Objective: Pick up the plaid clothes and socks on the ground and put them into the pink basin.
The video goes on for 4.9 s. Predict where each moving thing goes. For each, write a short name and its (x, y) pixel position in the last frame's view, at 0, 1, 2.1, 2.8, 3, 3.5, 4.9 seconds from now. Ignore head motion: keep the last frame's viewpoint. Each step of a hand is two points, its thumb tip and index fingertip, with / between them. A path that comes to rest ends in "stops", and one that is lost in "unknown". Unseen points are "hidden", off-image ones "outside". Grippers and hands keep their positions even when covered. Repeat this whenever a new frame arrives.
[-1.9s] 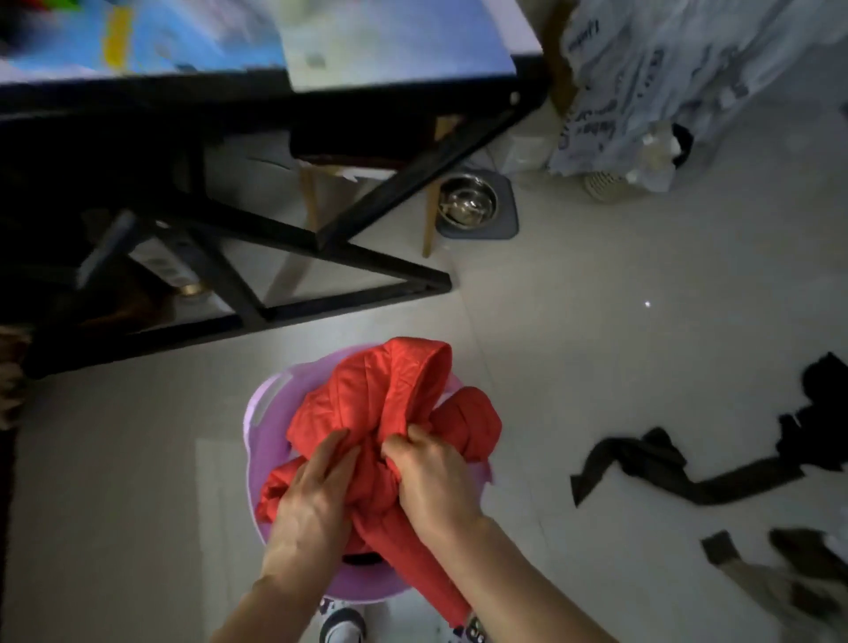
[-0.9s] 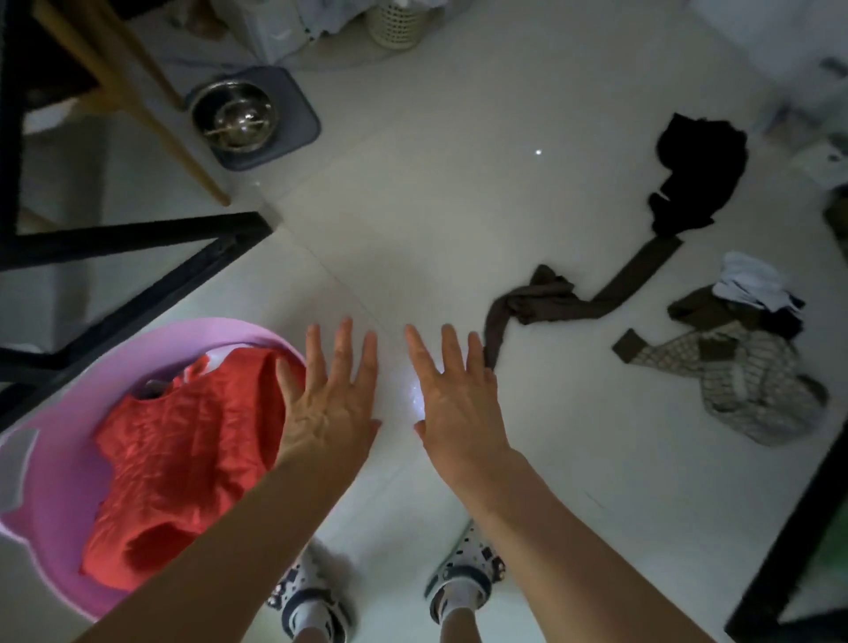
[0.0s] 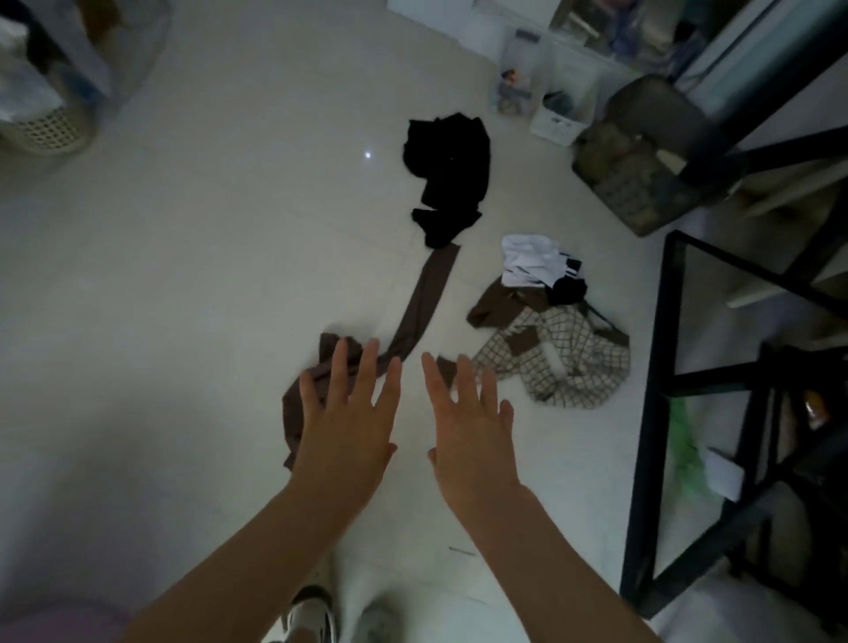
plaid garment bundled with white and navy socks: (550, 331) (550, 331) (524, 328) (539, 318) (571, 258) (560, 72) hidden
left hand: (383, 469)/(382, 371) (590, 285)/(607, 248) (540, 300)/(551, 294) (573, 281)/(581, 269) (633, 199)/(635, 192) outside unknown
right hand: (423, 437)/(432, 347) (611, 307)/(632, 263) (557, 306)/(557, 296) (589, 293)/(589, 282) (644, 222)/(644, 209) outside unknown

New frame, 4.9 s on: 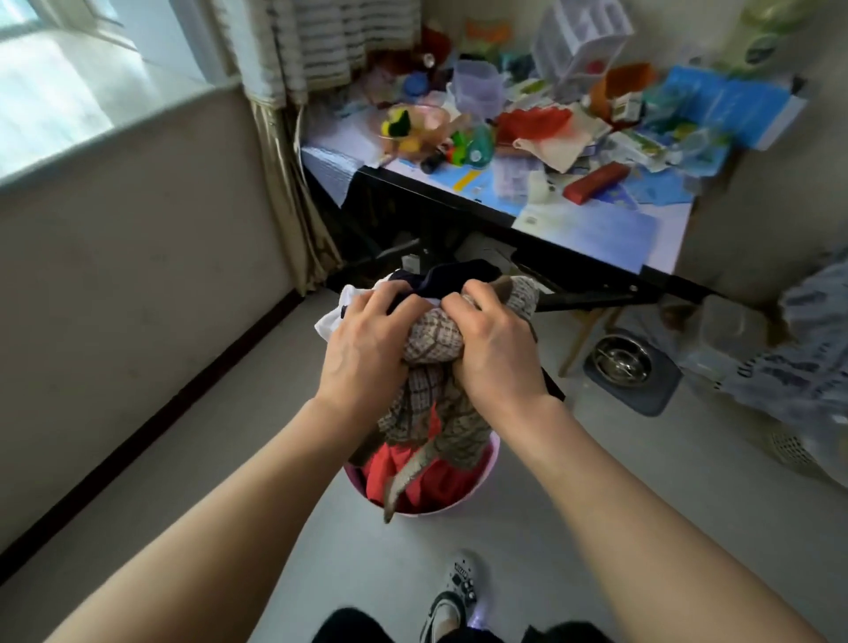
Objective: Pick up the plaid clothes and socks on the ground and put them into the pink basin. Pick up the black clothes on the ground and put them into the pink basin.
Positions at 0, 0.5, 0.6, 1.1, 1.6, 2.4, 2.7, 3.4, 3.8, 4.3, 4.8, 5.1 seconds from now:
plaid garment bundled with white and navy socks: (431, 345) (420, 400) (417, 429) stops
left hand: (402, 340)/(426, 304) (403, 393)/(421, 330) (391, 403)/(417, 341) (459, 394)/(496, 358) outside outside unknown
right hand: (461, 330)/(448, 313) (422, 391)/(430, 333) (419, 402)/(430, 345) (497, 427)/(525, 378) outside unknown

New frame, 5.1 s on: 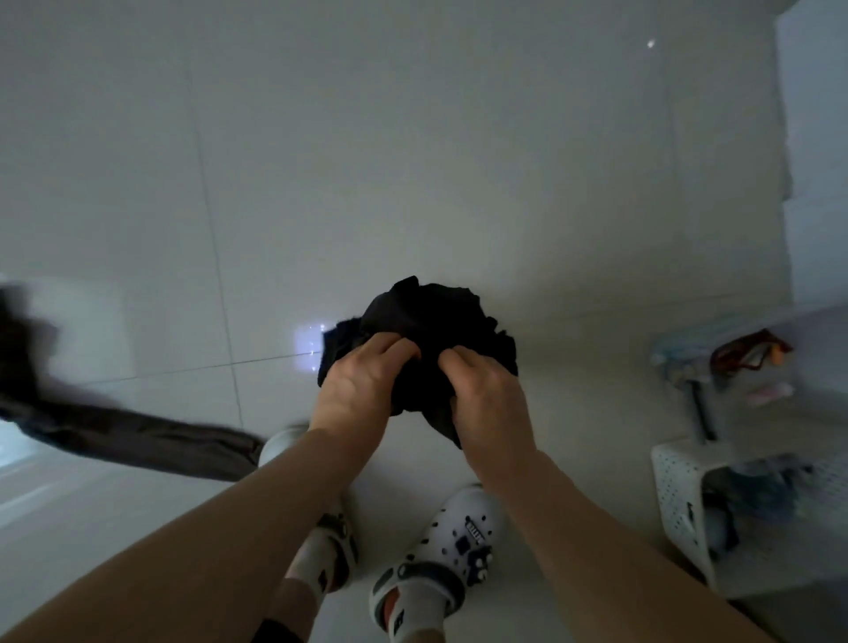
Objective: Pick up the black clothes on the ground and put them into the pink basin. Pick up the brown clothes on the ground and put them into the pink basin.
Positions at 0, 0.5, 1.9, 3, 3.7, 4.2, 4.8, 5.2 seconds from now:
black garment: (424, 347) hidden hidden outside outside outside stops

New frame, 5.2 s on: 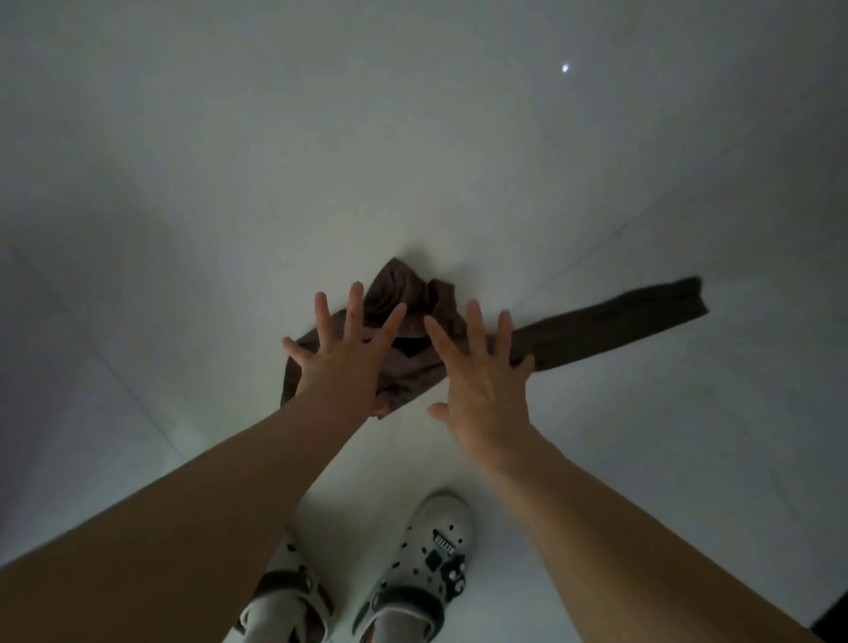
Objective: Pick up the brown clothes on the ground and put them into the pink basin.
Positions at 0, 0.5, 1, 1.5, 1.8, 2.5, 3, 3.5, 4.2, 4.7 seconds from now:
brown long-sleeved garment: (411, 338) (394, 368) outside hidden hidden hidden outside outside stops
left hand: (396, 402)/(400, 299) (373, 373)/(378, 356) unknown
right hand: (429, 402)/(433, 311) (400, 368)/(398, 366) unknown

